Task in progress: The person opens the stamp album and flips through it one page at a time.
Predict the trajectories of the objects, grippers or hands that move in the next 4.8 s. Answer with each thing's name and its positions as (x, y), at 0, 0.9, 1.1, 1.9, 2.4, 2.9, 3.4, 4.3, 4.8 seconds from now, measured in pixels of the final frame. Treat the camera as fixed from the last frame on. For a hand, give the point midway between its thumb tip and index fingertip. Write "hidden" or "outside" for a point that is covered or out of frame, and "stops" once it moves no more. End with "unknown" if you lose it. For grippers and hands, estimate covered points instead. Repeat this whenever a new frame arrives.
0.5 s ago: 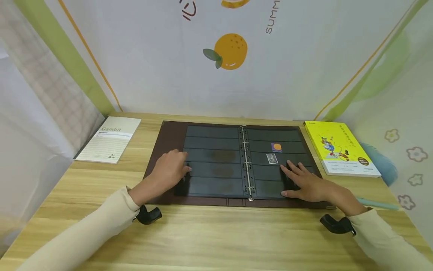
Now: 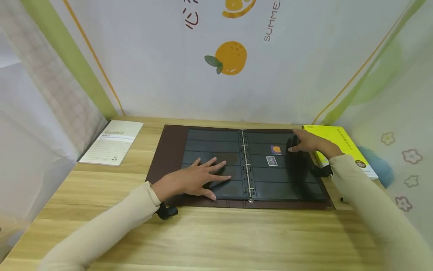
black album page with two stamps: (279, 163) (278, 163) (278, 163) (279, 162) (283, 157) (281, 144) (272, 142) (251, 140) (214, 152)
right hand: (292, 141) (294, 134) (298, 138) (313, 156) (317, 147) (313, 125) (297, 120) (274, 116) (282, 154)

